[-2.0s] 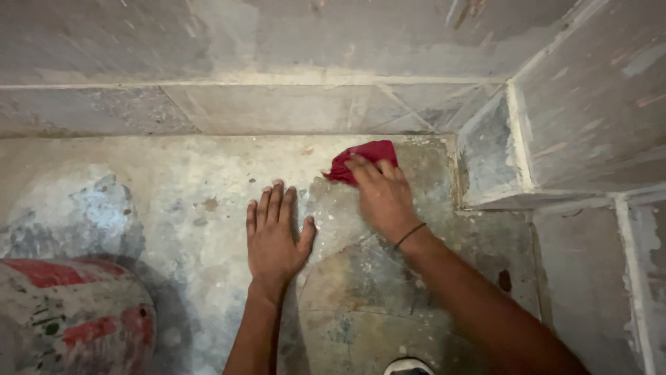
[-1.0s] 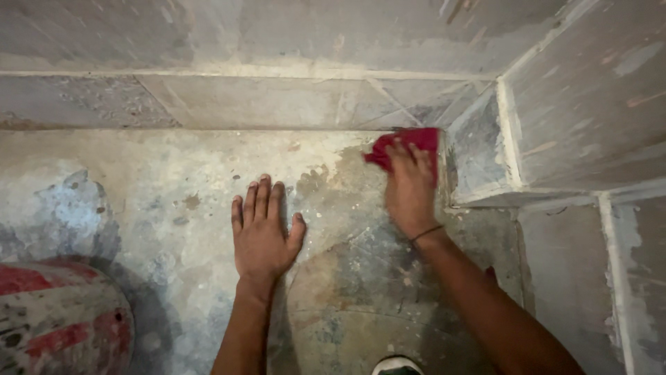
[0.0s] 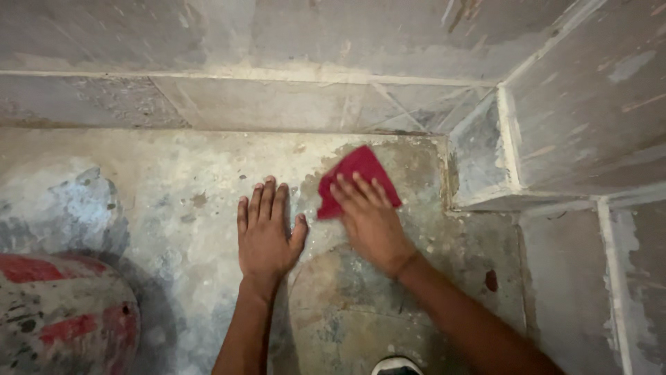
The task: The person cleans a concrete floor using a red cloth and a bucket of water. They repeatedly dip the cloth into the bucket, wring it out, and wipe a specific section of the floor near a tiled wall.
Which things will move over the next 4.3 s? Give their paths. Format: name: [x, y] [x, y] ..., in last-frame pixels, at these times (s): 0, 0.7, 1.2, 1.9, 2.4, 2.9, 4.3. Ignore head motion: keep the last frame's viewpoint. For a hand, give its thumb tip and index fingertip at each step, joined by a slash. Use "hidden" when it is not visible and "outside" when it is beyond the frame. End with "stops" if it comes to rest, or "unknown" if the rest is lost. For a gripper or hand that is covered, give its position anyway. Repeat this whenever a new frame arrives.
red cloth: [359, 181] [360, 180] [365, 158] [372, 152] [384, 153] [417, 152] [355, 197]
left hand: [300, 216]/[282, 185] [300, 216]/[280, 185] [302, 216]/[283, 184] [301, 215]/[281, 183] [304, 218]/[285, 188] [301, 218]/[281, 186] [322, 201]/[332, 189]
right hand: [342, 216]/[336, 185] [349, 215]/[338, 190] [356, 187]/[343, 159] [367, 176]/[355, 153] [369, 171]/[364, 150] [398, 162]/[402, 146] [369, 184]/[358, 167]

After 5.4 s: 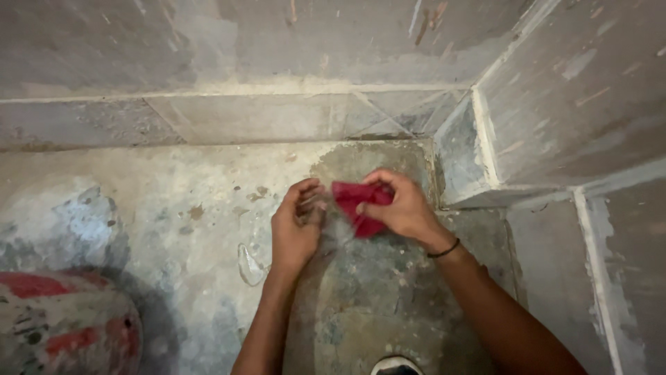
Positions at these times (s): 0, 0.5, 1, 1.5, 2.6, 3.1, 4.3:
red cloth: [360, 206] [392, 182] [332, 173] [394, 154] [373, 176] [349, 193] [402, 189]
left hand: [321, 206]/[315, 182] [315, 211]/[304, 181] [317, 210]/[302, 179] [319, 207]/[299, 175] [320, 208]/[301, 176] stops
right hand: [358, 210]/[359, 189] [389, 207]/[384, 178] [316, 200]/[318, 177] [383, 170]/[389, 144] [396, 164]/[397, 148] [362, 214]/[351, 182] [397, 209]/[402, 176]

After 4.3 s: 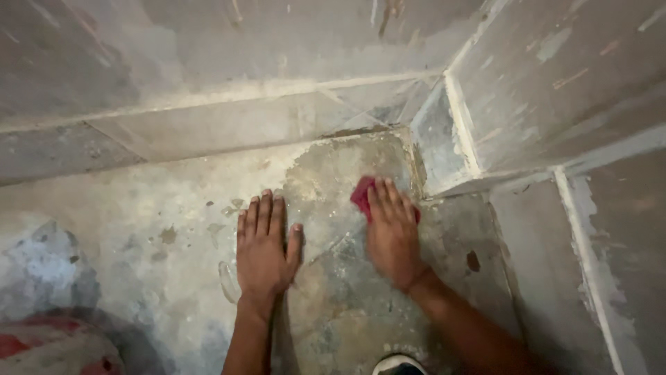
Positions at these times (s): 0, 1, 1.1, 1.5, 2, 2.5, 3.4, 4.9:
red cloth: [377, 199] [388, 176] [390, 186] [358, 167] [312, 242] [268, 229] [315, 197] [277, 177]
left hand: [295, 227]/[276, 197] [294, 228]/[275, 196] [294, 227]/[275, 196] [295, 229]/[273, 197] [220, 277]/[199, 247] [206, 277]/[191, 255] [210, 275]/[186, 250] [223, 261]/[194, 233]
right hand: [373, 220]/[375, 186] [383, 202]/[395, 168] [387, 209]/[399, 177] [356, 188]/[353, 156] [334, 260]/[309, 235] [291, 249]/[263, 227] [334, 215]/[311, 188] [299, 189]/[273, 174]

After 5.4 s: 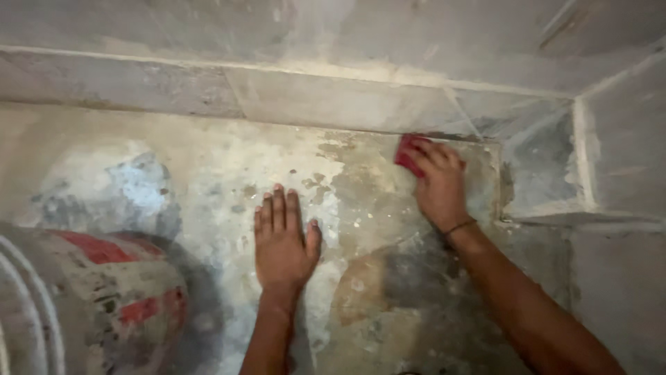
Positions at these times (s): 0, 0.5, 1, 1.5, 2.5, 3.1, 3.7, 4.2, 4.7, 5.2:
red cloth: [414, 154] [362, 192] [337, 149] [349, 234] [329, 171] [326, 256] [326, 273] [318, 179] [315, 237] [311, 245]
left hand: [312, 221]/[289, 189] [313, 223]/[296, 183] [292, 247]/[278, 207] [298, 245]/[279, 208] [289, 263]/[277, 225] [283, 267]/[264, 228] [280, 271]/[266, 232] stops
right hand: [426, 177]/[408, 151] [372, 216]/[348, 190] [352, 164]/[331, 141] [359, 258]/[337, 231] [347, 186]/[322, 164] [348, 274]/[321, 252] [349, 295]/[319, 273] [334, 194]/[312, 177] [336, 251]/[309, 234] [330, 265]/[305, 243]

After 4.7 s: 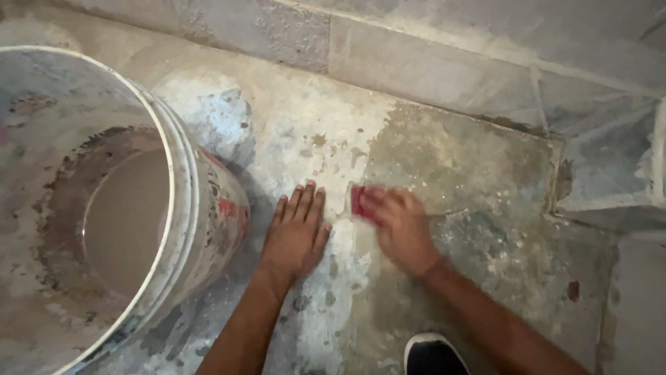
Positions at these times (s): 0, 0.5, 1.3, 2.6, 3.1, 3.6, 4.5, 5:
red cloth: [367, 204] [362, 211] [360, 222] [360, 132] [428, 156] [368, 119] [391, 116] [381, 114]
left hand: [326, 225]/[318, 188] [324, 227]/[319, 191] [324, 229]/[318, 193] [326, 224]/[318, 189] [324, 208]/[310, 175] [327, 204]/[311, 171] [328, 202]/[312, 169] [332, 201]/[318, 167]
right hand: [384, 222]/[363, 199] [376, 234]/[357, 208] [373, 245]/[354, 222] [375, 150]/[355, 124] [436, 178]/[429, 146] [384, 142]/[369, 112] [406, 142]/[390, 109] [385, 132]/[371, 103]

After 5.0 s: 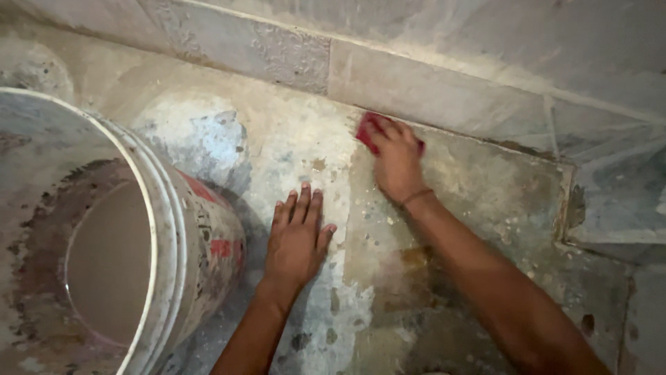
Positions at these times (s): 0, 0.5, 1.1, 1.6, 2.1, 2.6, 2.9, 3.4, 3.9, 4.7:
red cloth: [379, 134] [374, 208] [359, 207] [345, 145] [334, 236] [248, 197] [213, 189] [154, 279] [95, 369] [87, 351]
paint-stained white plastic bucket: [98, 237] [98, 237] [98, 237] [98, 237] [98, 237] [82, 255] [79, 245] [27, 314] outside outside
left hand: [332, 226]/[316, 191] [326, 230]/[312, 194] [326, 232]/[312, 194] [322, 241]/[310, 204] [290, 240]/[267, 215] [236, 314]/[241, 310] [158, 348]/[164, 346] outside/[111, 365] outside outside/[125, 340]
right hand: [384, 153]/[368, 123] [385, 228]/[360, 198] [373, 230]/[347, 201] [362, 160]/[340, 135] [351, 250]/[326, 229] [220, 176]/[205, 176] [146, 167]/[146, 165] [147, 210]/[140, 214] outside/[15, 364] [48, 327]/[24, 335]

